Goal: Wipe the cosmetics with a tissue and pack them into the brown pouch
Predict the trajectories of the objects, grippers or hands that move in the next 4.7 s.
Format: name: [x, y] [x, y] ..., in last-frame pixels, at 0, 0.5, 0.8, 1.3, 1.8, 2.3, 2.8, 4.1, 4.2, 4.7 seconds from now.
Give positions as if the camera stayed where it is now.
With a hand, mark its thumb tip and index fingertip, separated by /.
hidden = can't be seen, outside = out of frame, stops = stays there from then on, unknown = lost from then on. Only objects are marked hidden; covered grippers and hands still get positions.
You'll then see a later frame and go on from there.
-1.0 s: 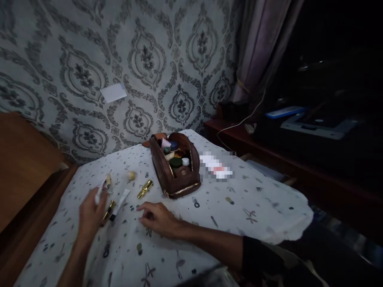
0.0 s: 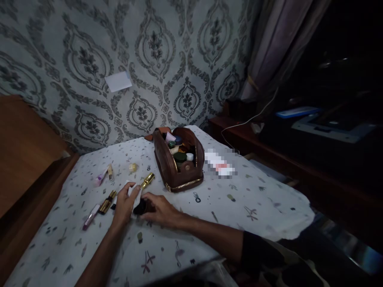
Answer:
white tissue: [135, 196] [143, 202] [141, 204] [130, 198] [136, 201] [143, 204] [125, 188] [134, 196] [134, 196] [124, 182]
small black compact: [141, 207] [139, 192] [135, 195] [135, 203] [183, 146] hidden hidden hidden hidden hidden
left hand: [140, 185]/[139, 188] [146, 193]/[146, 183] [143, 194]/[146, 196] [129, 187]/[139, 193] [141, 192]/[145, 201] [149, 198]/[150, 205] [129, 180]/[134, 189] [138, 185]/[140, 195] [138, 185]/[140, 194] [127, 175]/[131, 181]
right hand: [139, 219]/[139, 203] [144, 193]/[139, 191] [144, 196]/[143, 202] [153, 200]/[153, 189] [185, 150]/[184, 140] [181, 150]/[178, 142] [189, 143]/[183, 140] [180, 150]/[171, 138] stops

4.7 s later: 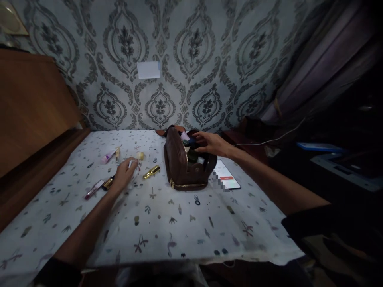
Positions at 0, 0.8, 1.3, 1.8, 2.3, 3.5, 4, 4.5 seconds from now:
white tissue: [133, 166] [141, 178] [148, 188] [139, 192] [142, 195] hidden hidden [154, 193]
small pale yellow jar: [141, 156] [150, 169] [159, 180] [148, 187] [151, 188] [202, 132] [187, 129] [187, 131]
left hand: [138, 160]/[139, 167] [146, 154]/[145, 150] [156, 180]/[158, 178] [145, 171]/[147, 175] [150, 176]/[150, 182] unknown
right hand: [195, 151]/[190, 137] [198, 143]/[194, 138] [155, 186]/[151, 173] [144, 195]/[144, 180] [148, 194]/[146, 180] [200, 137]/[201, 124] [188, 133]/[187, 132] [190, 131]/[186, 131]

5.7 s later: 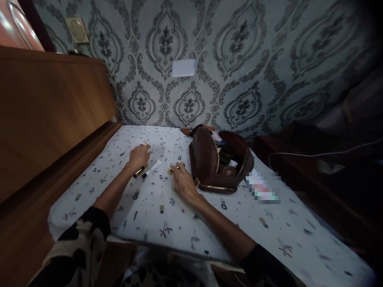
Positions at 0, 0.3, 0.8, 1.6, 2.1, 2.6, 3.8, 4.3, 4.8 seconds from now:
white tissue: [161, 169] [159, 166] [154, 162] [168, 181] [159, 171] [146, 175] [163, 185] stops
beige cosmetic tube: [147, 148] [150, 149] [155, 151] [167, 162] [159, 175] [150, 174] [175, 177] [181, 174] [237, 128]
left hand: [150, 152]/[150, 153] [147, 152]/[148, 151] [158, 155]/[158, 155] [173, 174]/[173, 174] [166, 163]/[160, 158] [142, 151]/[142, 163] [170, 171]/[169, 184] [174, 171]/[168, 175] [176, 172]/[171, 178]
right hand: [175, 175]/[169, 167] [171, 177]/[166, 172] [172, 172]/[167, 164] [179, 179]/[172, 172] [166, 199]/[156, 186] [163, 186]/[161, 182] [174, 175]/[174, 174] [179, 175]/[179, 176] [235, 127]/[237, 132]

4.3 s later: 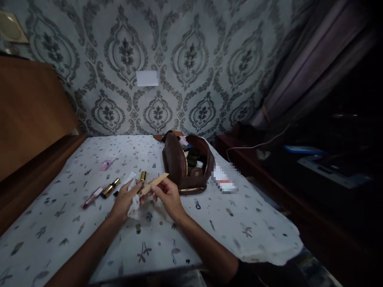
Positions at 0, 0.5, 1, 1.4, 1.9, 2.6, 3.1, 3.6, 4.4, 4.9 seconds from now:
white tissue: [134, 203] [137, 202] [138, 200] [137, 201] [140, 201] [141, 201] [141, 195] [143, 197] [147, 200] [142, 200]
beige cosmetic tube: [154, 183] [198, 132] [194, 138] hidden hidden hidden hidden hidden hidden hidden
gold lipstick tube: [143, 177] [143, 177] [143, 177] [143, 177] [143, 177] [143, 177] [143, 177] [143, 177] [149, 186] [154, 194]
left hand: [145, 182]/[141, 187] [147, 183]/[144, 189] [149, 183]/[146, 190] [149, 185]/[145, 191] [150, 185]/[147, 193] [150, 188]/[149, 196] [146, 188]/[143, 196] [128, 185]/[128, 181] [150, 197]/[151, 195] [147, 192]/[150, 189]
right hand: [150, 186]/[151, 186] [196, 132]/[198, 136] [193, 139]/[195, 135] [197, 145]/[195, 143] [208, 185]/[202, 184] [198, 180]/[194, 177] [172, 198]/[167, 197] [140, 202]/[138, 202] [149, 199]/[143, 190] [145, 198]/[146, 197]

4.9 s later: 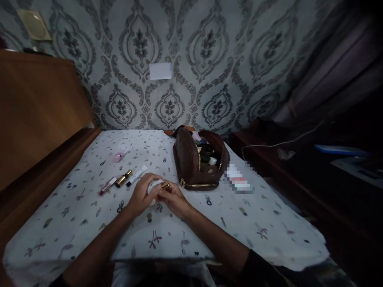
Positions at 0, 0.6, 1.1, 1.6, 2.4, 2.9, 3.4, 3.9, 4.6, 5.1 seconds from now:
white tissue: [154, 191] [152, 189] [149, 189] [160, 197] [151, 189] [158, 188] [158, 192] [160, 190] [154, 193] [152, 186]
gold lipstick tube: [165, 187] [162, 186] [161, 184] [163, 186] [150, 205] [164, 180] [163, 183] [167, 183] [173, 191] [219, 160]
left hand: [159, 184]/[162, 182] [153, 176]/[153, 184] [154, 174]/[156, 175] [162, 186]/[163, 174] [152, 173]/[156, 172] [165, 187]/[165, 174] [163, 185]/[159, 194] [165, 195]/[167, 184] [159, 177]/[157, 185] [157, 177]/[155, 181]
right hand: [157, 190]/[157, 189] [161, 186]/[157, 184] [161, 188]/[157, 181] [158, 187]/[160, 186] [151, 201]/[153, 195] [165, 181]/[163, 180] [163, 181]/[160, 180] [159, 187]/[161, 181] [186, 187]/[187, 183] [224, 156]/[225, 156]

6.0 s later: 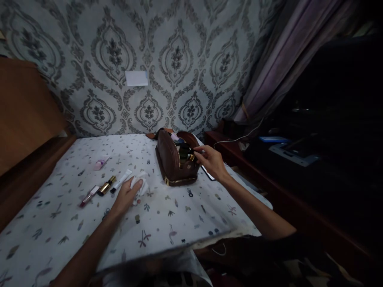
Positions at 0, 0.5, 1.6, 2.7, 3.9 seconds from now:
white tissue: [139, 186] [133, 181] [134, 174] [137, 186] [140, 184]
brown bottle with gold cap: [107, 186] [107, 186] [118, 188] [145, 179] [192, 150]
left hand: [143, 180]/[142, 185] [132, 183]/[134, 183] [138, 169]/[138, 174] [139, 171]/[141, 184] [149, 184]/[149, 182]
right hand: [194, 152]/[193, 151] [167, 183]/[167, 185] [134, 192]/[134, 189] [145, 176]/[143, 170] [195, 143]/[196, 141]

